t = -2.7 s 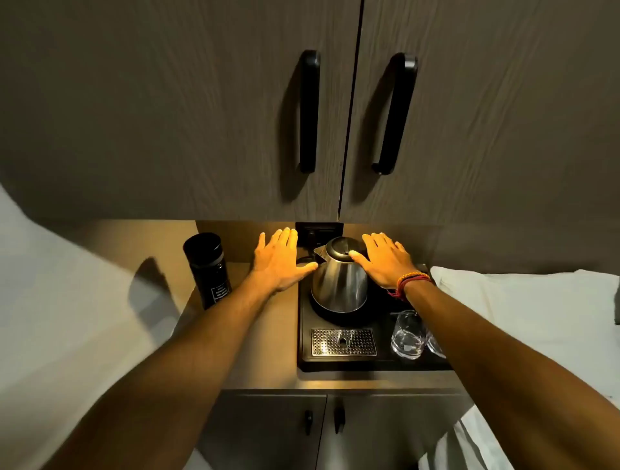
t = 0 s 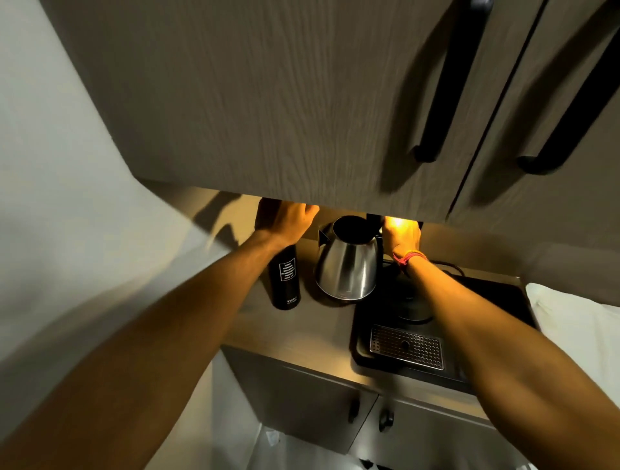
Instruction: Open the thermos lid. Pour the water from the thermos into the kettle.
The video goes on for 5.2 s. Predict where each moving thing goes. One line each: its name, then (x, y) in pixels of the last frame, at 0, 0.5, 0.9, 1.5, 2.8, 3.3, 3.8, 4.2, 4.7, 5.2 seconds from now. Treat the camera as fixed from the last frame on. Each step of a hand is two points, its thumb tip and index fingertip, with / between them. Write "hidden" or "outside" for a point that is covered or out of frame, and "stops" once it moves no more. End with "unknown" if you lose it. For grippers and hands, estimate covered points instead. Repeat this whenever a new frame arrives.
stainless steel electric kettle: (348, 262) (330, 280) (328, 277) (317, 278) stops
black thermos with white print: (283, 264) (283, 264) (283, 264) (283, 264) (283, 264) (283, 264) (264, 268) (258, 256) (257, 269) (263, 285)
round black thermos lid: (275, 207) (280, 218) (281, 219) (268, 221) (254, 321) stops
left hand: (309, 201)/(302, 210) (303, 221)/(279, 197) (299, 236)/(279, 202) (281, 240)/(268, 209) (270, 334)/(252, 306) (280, 299)/(248, 271) (285, 256)/(261, 240) (281, 243)/(256, 223) (289, 254)/(270, 227) (298, 267)/(278, 241)
right hand: (382, 227)/(392, 233) (358, 228)/(356, 238) (347, 225)/(349, 235) (344, 231)/(346, 246) (341, 235)/(347, 257) (345, 238)/(350, 261) (355, 259)/(360, 260) (339, 232)/(338, 259) (345, 241)/(344, 262) (347, 241)/(347, 263)

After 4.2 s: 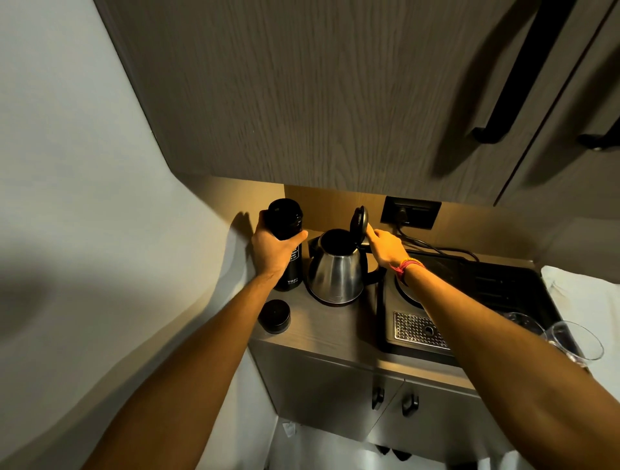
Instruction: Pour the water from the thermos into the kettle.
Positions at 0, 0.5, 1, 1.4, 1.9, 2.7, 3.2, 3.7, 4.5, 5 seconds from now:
black thermos with white print: (287, 247) (289, 258) (290, 275) (287, 277) (283, 276) (284, 273) (285, 272) (285, 272) (285, 271) (295, 263)
left hand: (306, 234)/(279, 215) (318, 244)/(297, 219) (325, 258)/(303, 232) (328, 261)/(303, 230) (324, 260)/(304, 231) (326, 263)/(308, 231) (326, 265)/(309, 233) (325, 265)/(309, 232) (325, 263)/(309, 231) (337, 247)/(318, 221)
right hand: (367, 221)/(365, 248) (373, 230)/(374, 250) (374, 229)/(375, 251) (375, 229)/(375, 250) (374, 229)/(374, 250) (374, 226)/(379, 249) (387, 231)/(387, 255) (386, 231)/(388, 255) (374, 230)/(381, 249) (376, 232)/(383, 252)

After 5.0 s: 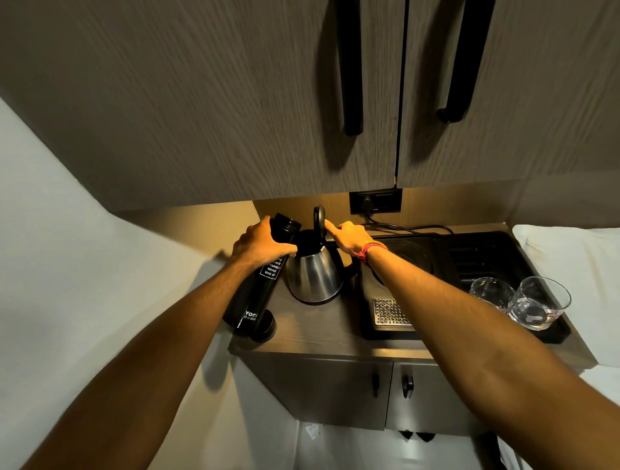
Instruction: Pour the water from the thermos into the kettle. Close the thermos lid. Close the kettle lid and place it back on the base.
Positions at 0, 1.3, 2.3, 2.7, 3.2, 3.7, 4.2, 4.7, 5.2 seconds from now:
round black thermos lid: (263, 327) (263, 327) (277, 262) (240, 221) (244, 221) (241, 222) stops
left hand: (298, 250)/(277, 229) (272, 249)/(245, 244) (296, 269)/(277, 240) (256, 228)/(237, 212) (261, 242)/(251, 212) (260, 234)/(255, 218) (255, 230)/(261, 219) (271, 214)/(277, 196) (283, 254)/(292, 232)
right hand: (330, 228)/(341, 246) (325, 226)/(333, 244) (329, 240)/(338, 223) (331, 241)/(333, 220) (328, 243)/(328, 218) (329, 243)/(329, 219) (330, 242)/(328, 218) (323, 244)/(322, 218) (296, 237)/(327, 238)

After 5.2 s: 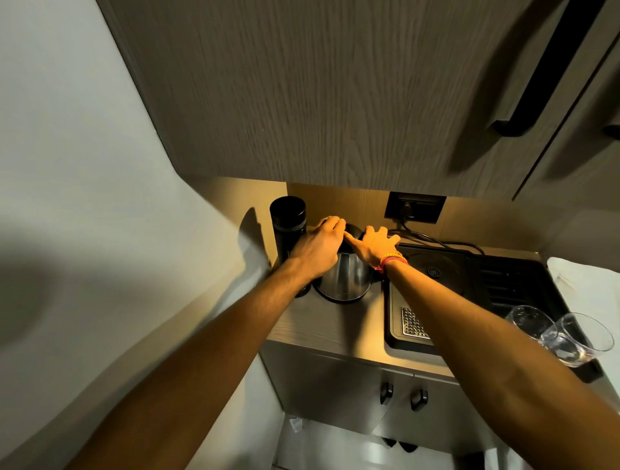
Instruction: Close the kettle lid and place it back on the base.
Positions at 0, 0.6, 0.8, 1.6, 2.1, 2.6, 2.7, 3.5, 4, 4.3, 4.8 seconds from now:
stainless steel electric kettle: (344, 266) (346, 267) (347, 266) (346, 263) (360, 246) (429, 244) (441, 247) (449, 256) stops
left hand: (326, 247)/(337, 226) (324, 259)/(326, 227) (329, 276)/(325, 233) (367, 266)/(308, 246) (383, 248)/(323, 224) (466, 244)/(406, 217) (478, 246)/(416, 220) (484, 254)/(419, 229) (483, 260)/(421, 232) (481, 261)/(418, 233) (464, 269)/(419, 224)
right hand: (341, 232)/(366, 238) (348, 230)/(365, 243) (351, 231)/(366, 242) (377, 251)/(383, 239) (397, 234)/(402, 221) (477, 230)/(480, 217) (486, 234)/(489, 219) (499, 241)/(500, 224) (499, 245)/(501, 228) (499, 244)/(503, 228) (514, 256)/(514, 232)

